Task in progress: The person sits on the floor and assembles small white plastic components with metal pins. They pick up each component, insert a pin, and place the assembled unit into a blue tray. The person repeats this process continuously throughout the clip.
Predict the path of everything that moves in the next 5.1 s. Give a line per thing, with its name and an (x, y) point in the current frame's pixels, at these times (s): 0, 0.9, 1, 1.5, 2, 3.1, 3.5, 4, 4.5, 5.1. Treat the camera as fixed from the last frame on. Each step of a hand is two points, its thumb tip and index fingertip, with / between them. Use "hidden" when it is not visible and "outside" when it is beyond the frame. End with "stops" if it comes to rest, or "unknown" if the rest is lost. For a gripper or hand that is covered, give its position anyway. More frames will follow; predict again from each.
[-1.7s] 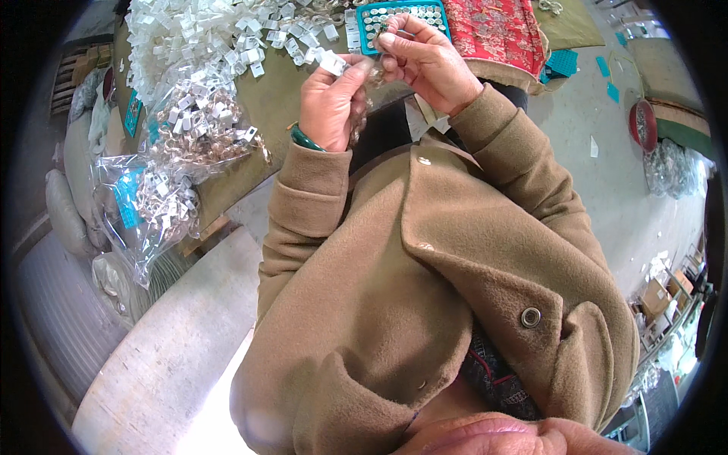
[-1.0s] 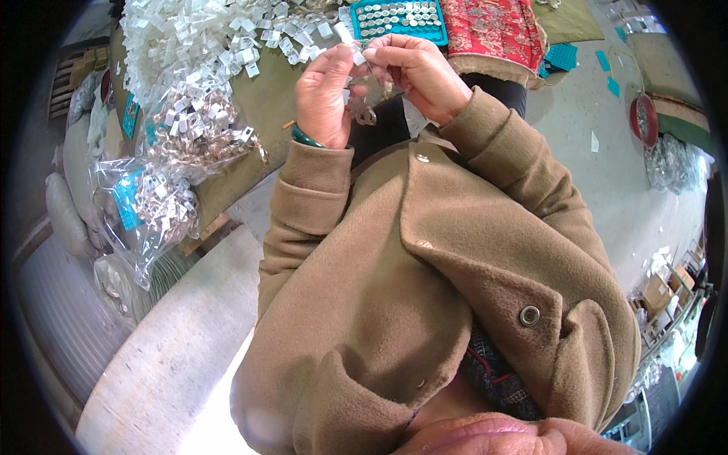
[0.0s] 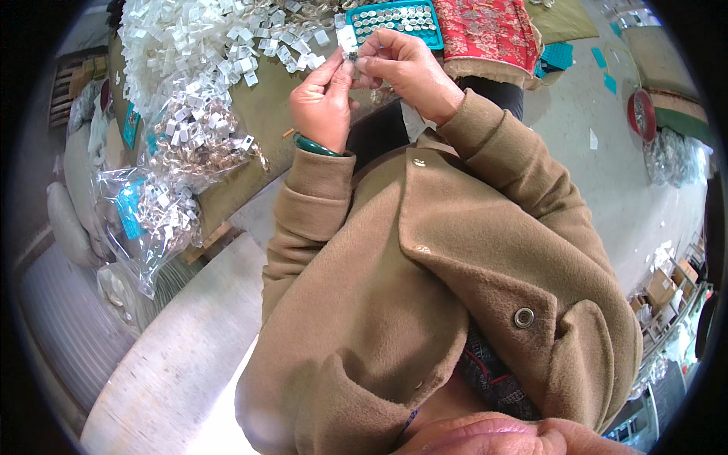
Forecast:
small white plastic battery case with coiled light wire: (349, 47) (339, 59) (339, 59) (340, 59) (371, 63) (367, 61) (368, 54) (370, 57) (359, 59) (359, 56)
bunch of white plastic cases with coiled wires: (341, 104) (332, 105) (333, 105) (336, 108) (366, 109) (363, 106) (362, 102) (364, 108) (355, 105) (353, 103)
left hand: (348, 64)/(344, 49) (323, 60)/(333, 50) (324, 61)/(334, 51) (325, 64)/(343, 54) (366, 73)/(371, 66) (366, 71)/(374, 65) (365, 64)/(372, 58) (371, 66)/(371, 57) (354, 65)/(359, 63) (353, 65)/(360, 63)
right hand: (359, 63)/(358, 62) (366, 60)/(364, 61) (365, 61)/(364, 63) (368, 67)/(372, 58) (401, 53)/(403, 48) (404, 33)/(406, 28) (403, 31)/(404, 24) (378, 58)/(379, 48) (388, 54)/(380, 47) (387, 42)/(390, 33)

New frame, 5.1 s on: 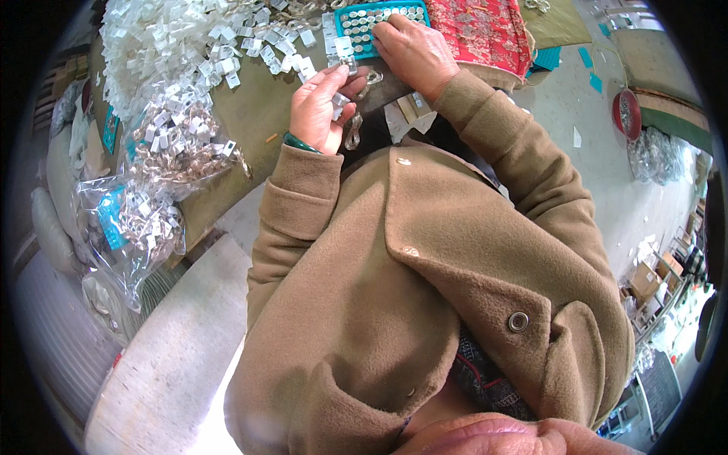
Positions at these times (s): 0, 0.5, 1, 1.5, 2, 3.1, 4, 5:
small white plastic battery case with coiled light wire: (347, 58) (347, 59) (353, 67) (356, 65) (366, 51) (394, 78) (400, 62) (370, 60)
bunch of white plastic cases with coiled wires: (339, 107) (342, 112) (345, 115) (352, 122) (352, 109) (371, 116) (382, 105) (355, 111)
left hand: (340, 68)/(347, 65) (344, 75)/(350, 67) (353, 77)/(353, 68) (354, 74)/(352, 60) (351, 67)/(362, 64) (375, 72)/(390, 72) (384, 56)/(403, 57) (350, 56)/(368, 58)
right hand: (376, 43)/(379, 33) (380, 42)/(380, 35) (365, 63)/(358, 52) (364, 62)/(371, 47) (360, 50)/(359, 57) (400, 92)/(391, 70) (462, 21)/(454, 13) (382, 54)/(380, 53)

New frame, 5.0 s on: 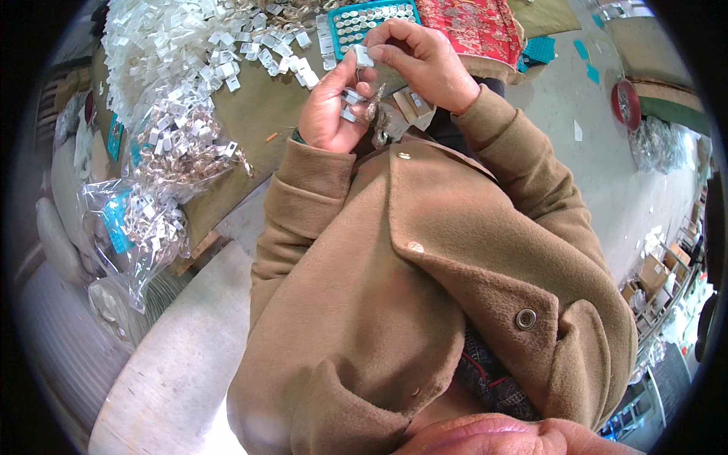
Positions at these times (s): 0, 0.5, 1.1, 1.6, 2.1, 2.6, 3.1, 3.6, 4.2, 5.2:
small white plastic battery case with coiled light wire: (363, 56) (324, 79) (187, 131) hidden hidden hidden hidden hidden hidden hidden
bunch of white plastic cases with coiled wires: (351, 106) (320, 122) hidden hidden hidden hidden hidden hidden hidden hidden
clear plastic bag of white cases with wires: (182, 142) (182, 142) (182, 142) (187, 144) (193, 145) (188, 147) (159, 145) (159, 141) (177, 149) (169, 153)
left hand: (344, 53)/(362, 55) (310, 75)/(328, 83) (193, 116)/(205, 115) (172, 181)/(169, 181) (247, 149)/(232, 147) (172, 141)/(165, 145) (156, 202)/(159, 202) (156, 173)/(157, 179) (154, 211)/(155, 213) (134, 230)/(137, 231)
right hand: (374, 49)/(372, 49) (335, 70)/(333, 66) (228, 102)/(215, 93) (207, 113)/(204, 70) (208, 100)/(207, 70) (184, 99)/(178, 91) (160, 92)/(154, 91) (138, 84)/(145, 91) (151, 104)/(154, 91) (144, 79)/(154, 73)

